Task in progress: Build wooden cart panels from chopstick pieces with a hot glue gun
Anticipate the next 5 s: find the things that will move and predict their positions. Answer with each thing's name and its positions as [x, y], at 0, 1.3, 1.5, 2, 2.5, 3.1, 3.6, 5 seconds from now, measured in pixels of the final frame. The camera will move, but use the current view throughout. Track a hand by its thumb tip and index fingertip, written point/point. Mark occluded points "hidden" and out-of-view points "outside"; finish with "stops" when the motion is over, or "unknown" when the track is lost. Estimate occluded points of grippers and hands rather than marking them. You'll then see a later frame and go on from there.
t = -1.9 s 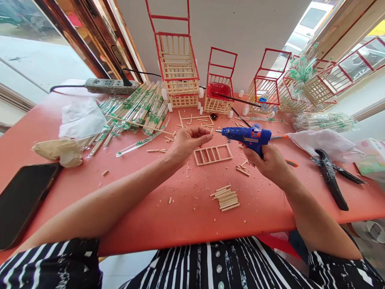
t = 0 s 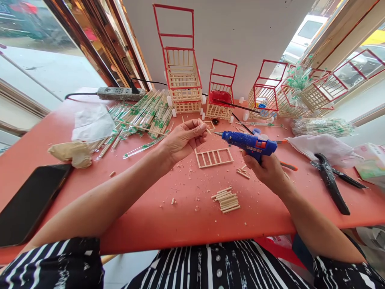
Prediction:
blue hot glue gun: [252, 143] [246, 146] [247, 146] [247, 145] [247, 145] [247, 145] [245, 146] [244, 147]
right hand: [242, 155]/[245, 158] [237, 156]/[248, 163] [237, 156]/[247, 162] [237, 155]/[248, 161] [236, 156]/[246, 162] [236, 154]/[243, 161] [235, 156]/[242, 161] [234, 158]/[242, 161]

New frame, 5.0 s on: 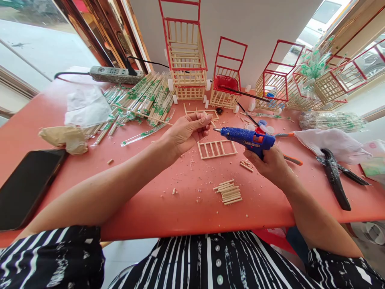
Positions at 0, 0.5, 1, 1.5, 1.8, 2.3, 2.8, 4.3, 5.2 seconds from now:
blue hot glue gun: [251, 139] [256, 135] [259, 133] [255, 132] [255, 130] [258, 129] [263, 128] [291, 149] [291, 149]
short chopstick piece: [213, 124] [212, 124] [213, 122] [214, 121] [214, 121] [213, 121] [213, 128] [230, 143] [251, 136]
left hand: [218, 115]/[206, 120] [218, 115]/[205, 120] [217, 114]/[208, 119] [215, 114]/[208, 117] [218, 114]/[209, 117] [216, 114]/[209, 117] [222, 123]/[209, 125] [235, 149]/[222, 143] [219, 135]/[220, 135]
right hand: [240, 150]/[248, 154] [245, 147]/[246, 148] [247, 145]/[251, 151] [245, 143]/[252, 154] [251, 142]/[251, 152] [254, 142]/[252, 151] [255, 143]/[251, 152] [231, 144]/[229, 145] [250, 134]/[250, 138]

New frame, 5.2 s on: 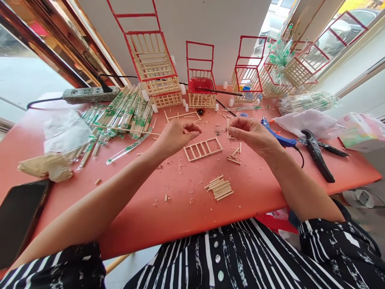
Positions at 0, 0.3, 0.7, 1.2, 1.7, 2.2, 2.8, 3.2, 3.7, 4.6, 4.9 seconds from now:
short chopstick piece: [228, 130] [222, 131] [226, 133] [222, 135] [216, 139] [221, 141] [224, 132] [221, 129] [218, 135] stops
ladder-like wooden panel with rungs: [203, 149] [203, 149] [203, 149] [203, 149] [202, 145] [202, 143] [206, 138] [204, 139] [204, 143] stops
left hand: [201, 135]/[201, 134] [203, 138]/[203, 142] [184, 136]/[182, 138] [187, 143]/[180, 135] [185, 141]/[178, 134] [190, 136]/[190, 138] [196, 134]/[194, 139] [194, 137]/[191, 141] [197, 142]/[193, 144] [196, 143]/[193, 147] [196, 145]/[193, 149]
right hand: [225, 129]/[229, 132] [219, 134]/[224, 138] [221, 133]/[226, 136] [219, 132]/[221, 138] [215, 144]/[218, 146] [220, 146]/[222, 150] [222, 131]/[225, 136] [219, 129]/[223, 133] [217, 135]/[218, 138] stops

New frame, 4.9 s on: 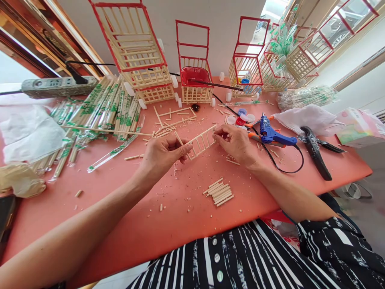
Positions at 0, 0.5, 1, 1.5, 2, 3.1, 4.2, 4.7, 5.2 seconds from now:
left hand: [193, 147]/[190, 152] [193, 148]/[190, 152] [194, 149]/[190, 155] [187, 138]/[181, 142] [188, 140]/[179, 143] [187, 141]/[181, 144] [187, 141]/[180, 142] [187, 140]/[180, 143] [189, 142]/[183, 144]
right hand: [214, 136]/[215, 139] [214, 136]/[215, 139] [214, 136]/[215, 138] [220, 122]/[223, 128] [215, 130]/[218, 137] [210, 141]/[222, 144] [211, 136]/[217, 144] [210, 142]/[223, 146] [210, 143]/[221, 146]

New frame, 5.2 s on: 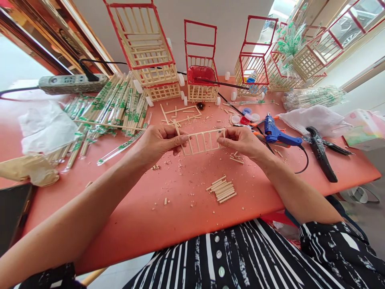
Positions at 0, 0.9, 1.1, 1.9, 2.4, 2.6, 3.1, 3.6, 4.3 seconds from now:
ladder-like wooden panel with rungs: [204, 142] [204, 140] [204, 141] [204, 141] [206, 139] [222, 113] [237, 105] [217, 94] [201, 101]
open rectangular wooden frame: [182, 114] [182, 114] [182, 114] [182, 114] [182, 114] [182, 114] [190, 134] [193, 156] [191, 155]
left hand: [195, 139]/[188, 141] [196, 136]/[186, 143] [197, 137]/[185, 143] [195, 138]/[185, 142] [189, 131]/[185, 136] [172, 122]/[175, 119] [179, 140]/[178, 143] [181, 154]/[177, 159] [170, 143]/[172, 145]
right hand: [215, 141]/[226, 144] [216, 139]/[224, 142] [215, 140]/[224, 143] [215, 138]/[222, 143] [216, 135]/[226, 140] [234, 118]/[241, 126] [248, 108]/[251, 120] [227, 97]/[240, 104] [208, 103]/[222, 104]

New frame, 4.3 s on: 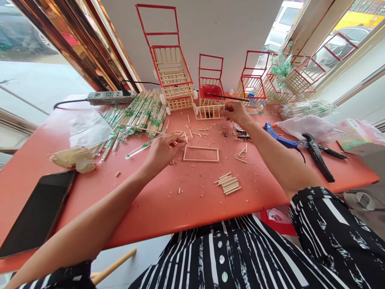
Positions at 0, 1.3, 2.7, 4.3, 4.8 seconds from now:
open rectangular wooden frame: [201, 154] [202, 154] [228, 126] [228, 131] [226, 132]
left hand: [184, 143]/[185, 145] [184, 148]/[183, 152] [180, 127]/[176, 133] unknown
right hand: [215, 113]/[226, 114] [227, 124]/[227, 124] [241, 123]/[244, 125] [242, 127]/[244, 129] [241, 128]/[243, 130]

